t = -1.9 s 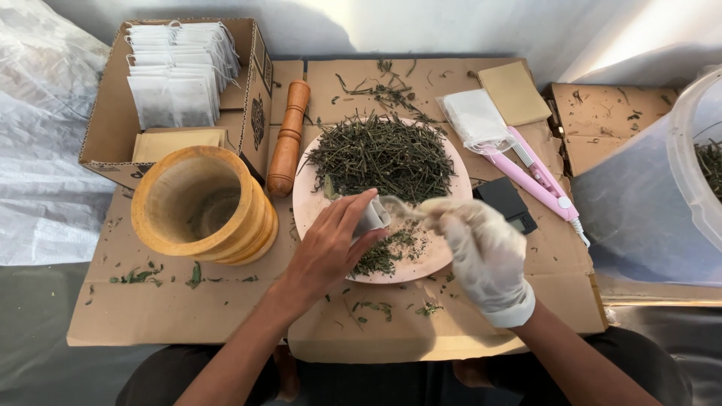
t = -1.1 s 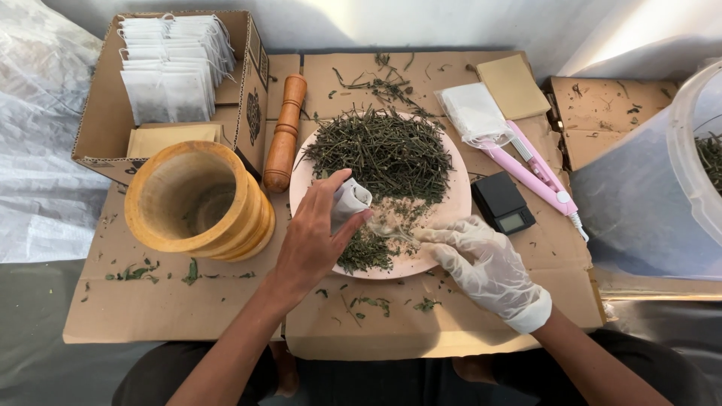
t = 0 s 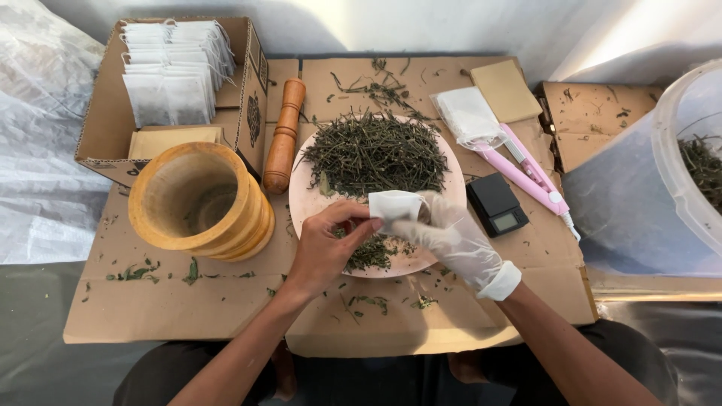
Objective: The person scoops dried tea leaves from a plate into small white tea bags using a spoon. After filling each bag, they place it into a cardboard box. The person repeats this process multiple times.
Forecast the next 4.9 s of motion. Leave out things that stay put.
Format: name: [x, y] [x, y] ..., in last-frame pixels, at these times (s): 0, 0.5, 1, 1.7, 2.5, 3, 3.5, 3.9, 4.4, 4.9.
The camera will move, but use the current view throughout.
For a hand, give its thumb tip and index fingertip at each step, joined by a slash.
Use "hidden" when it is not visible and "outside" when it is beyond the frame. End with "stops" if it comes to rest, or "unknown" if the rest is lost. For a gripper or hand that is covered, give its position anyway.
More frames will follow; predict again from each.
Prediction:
white drawstring tea bag: [394, 210] [393, 206] [391, 210] [390, 209] [403, 211] [394, 204] [352, 197] [352, 192] [348, 204] [360, 216]
clear plastic spoon: hidden hidden hidden hidden hidden hidden [401, 233] [411, 217] [428, 195] [413, 220]
left hand: [381, 224]/[382, 216] [384, 223]/[383, 214] [385, 223]/[385, 214] [383, 222]/[383, 216] [384, 222]/[386, 218] [385, 226]/[386, 216] [360, 211]/[352, 195] [354, 202]/[351, 198] [351, 213]/[347, 198] [359, 217]/[362, 200]
right hand: [402, 211]/[392, 202] [398, 219]/[390, 203] [391, 226]/[387, 204] [382, 238]/[380, 207] [374, 233]/[378, 228] [366, 246]/[372, 229] [407, 248]/[416, 235] [415, 238]/[422, 228] [430, 199]/[431, 189] [418, 227]/[415, 207]

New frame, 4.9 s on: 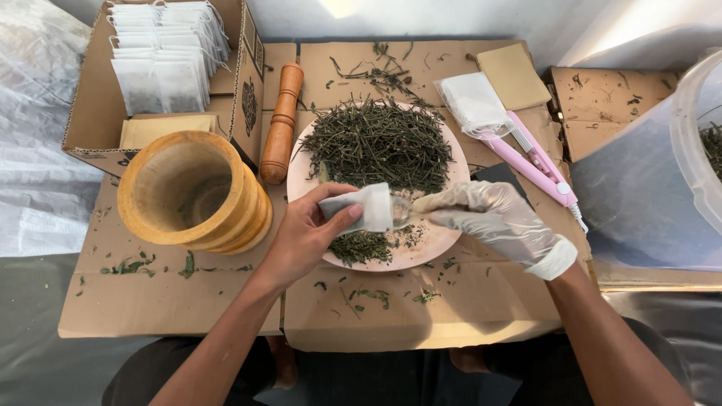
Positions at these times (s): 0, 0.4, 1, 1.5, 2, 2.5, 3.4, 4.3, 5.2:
white drawstring tea bag: [359, 209] [363, 211] [370, 217] [372, 222] [372, 222] [375, 214] [364, 215] [365, 213] [375, 217]
clear plastic spoon: [414, 213] [404, 215] [405, 223] [406, 228] [407, 230] [411, 225] [400, 230] [409, 227] [412, 227]
left hand: [358, 210]/[361, 192] [353, 206]/[351, 179] [361, 218]/[354, 173] [361, 217]/[358, 184] [363, 216]/[359, 183] [362, 219]/[358, 181] [362, 215]/[355, 186] [357, 204]/[354, 184] [362, 217]/[364, 183]
right hand: [420, 221]/[416, 200] [421, 223]/[415, 207] [409, 230]/[404, 216] [409, 237]/[406, 224] [409, 239]/[407, 225] [408, 230]/[405, 216] [405, 237]/[403, 223] [409, 229]/[405, 217] [415, 228]/[409, 217]

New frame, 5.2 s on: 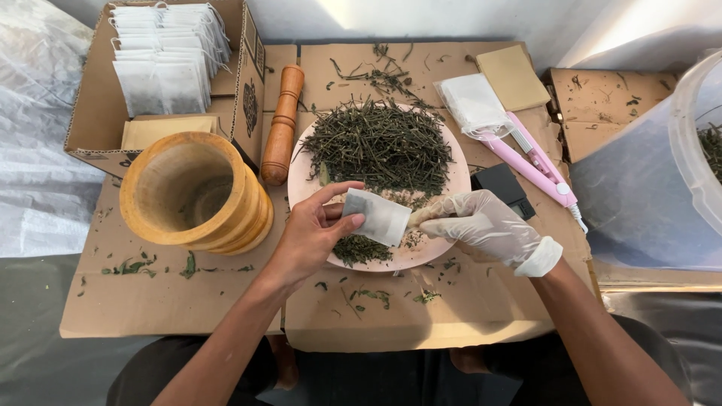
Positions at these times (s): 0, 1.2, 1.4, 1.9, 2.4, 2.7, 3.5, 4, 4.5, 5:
white drawstring tea bag: [376, 217] [359, 209] [366, 214] [363, 216] [366, 219] [358, 213] [385, 211] [407, 228] [400, 202] [401, 205]
left hand: [362, 217]/[364, 183] [350, 207]/[351, 181] [363, 217]/[361, 187] [364, 221]/[359, 190] [367, 225]/[361, 192] [363, 221]/[357, 188] [375, 215]/[367, 206] [398, 240]/[396, 229] [393, 228]/[385, 214] [398, 231]/[392, 214]
right hand: [415, 228]/[409, 217] [419, 230]/[415, 218] [411, 232]/[406, 219] [413, 233]/[409, 218] [412, 239]/[409, 223] [420, 235]/[418, 220] [401, 214]/[399, 203] [409, 218]/[415, 216] [388, 230]/[391, 211] [382, 238]/[389, 220]

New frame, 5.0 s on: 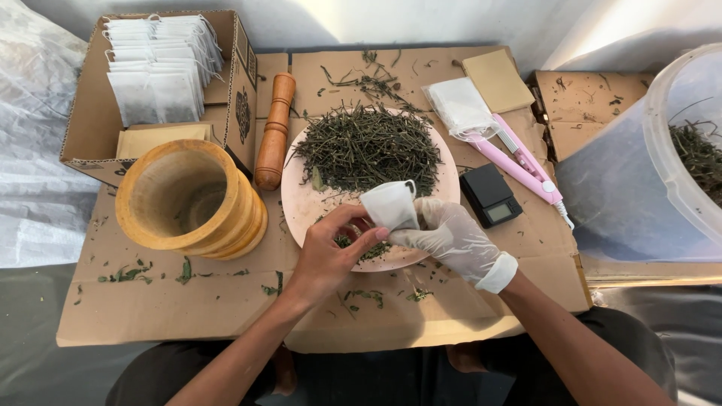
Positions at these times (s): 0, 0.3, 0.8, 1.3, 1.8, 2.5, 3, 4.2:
white drawstring tea bag: [390, 208] [375, 209] [394, 229] [390, 231] [373, 252] [362, 200] [373, 208] [390, 212]
left hand: [388, 233]/[382, 216] [378, 228]/[370, 213] [377, 227]/[373, 216] [373, 223]/[367, 211] [373, 227]/[362, 196] [360, 215]/[354, 212] [367, 217]/[364, 214] [377, 224]/[370, 222]
right hand: [372, 240]/[379, 222] [397, 233]/[394, 223] [400, 210]/[391, 222] [400, 228]/[391, 231] [387, 260]/[389, 252] [505, 209]/[505, 190] [505, 206]/[509, 190] [374, 235]/[379, 214]

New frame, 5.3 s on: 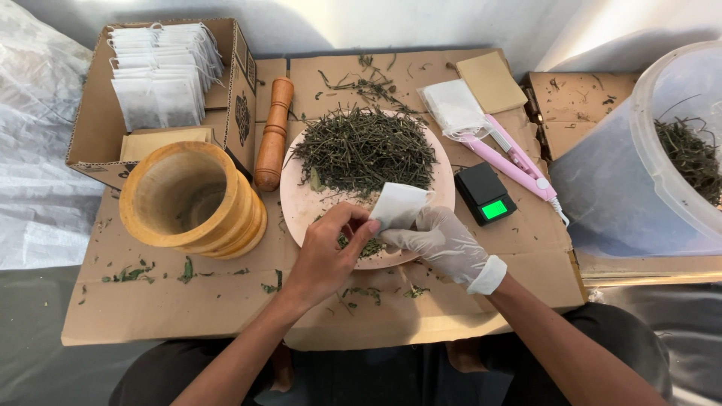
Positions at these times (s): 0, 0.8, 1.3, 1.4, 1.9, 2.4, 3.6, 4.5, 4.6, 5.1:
white drawstring tea bag: [396, 209] [384, 202] [387, 205] [387, 206] [388, 202] [390, 210] [492, 174] [494, 172] [500, 165] [419, 186]
left hand: [378, 223]/[375, 226] [385, 226]/[372, 232] [385, 228]/[376, 229] [383, 228]/[377, 227] [381, 224]/[378, 225] [383, 231]/[378, 230] [374, 226]/[385, 207] [377, 235]/[392, 221] [379, 234]/[392, 221] [402, 226]/[376, 173]
right hand: [364, 237]/[373, 232] [374, 236]/[375, 220] [374, 232]/[377, 223] [373, 233]/[377, 223] [376, 229]/[378, 218] [378, 227]/[381, 212] [519, 178]/[538, 182] [509, 170]/[525, 171] [515, 161]/[534, 147] [427, 174]/[433, 156]

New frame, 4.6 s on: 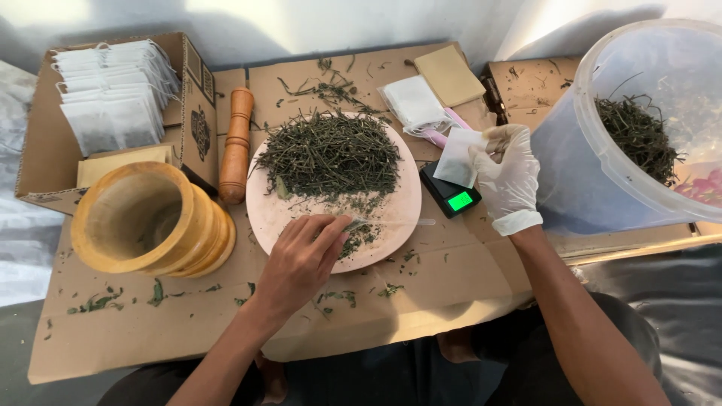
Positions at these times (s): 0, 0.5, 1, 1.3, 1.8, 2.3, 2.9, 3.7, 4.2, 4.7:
white drawstring tea bag: [460, 157] [377, 185] [259, 116] [102, 87] [91, 107] [89, 109] [78, 110] [82, 113] [83, 114] [78, 118]
left hand: [344, 236]/[355, 222] [361, 227]/[332, 176] [241, 139]/[234, 149] [109, 101]/[92, 118] [71, 156]/[84, 160] [84, 153]/[99, 161] [90, 144]/[98, 148] [95, 147]/[100, 159] [94, 143]/[100, 152] [76, 118]/[75, 135]
right hand: [475, 151]/[491, 136] [383, 172]/[388, 154] [278, 115]/[281, 94] [113, 76]/[104, 72] [117, 95]/[114, 100] [117, 103]/[111, 104] [114, 110]/[104, 113] [120, 112]/[114, 108] [123, 115]/[116, 107] [98, 89]/[92, 84]

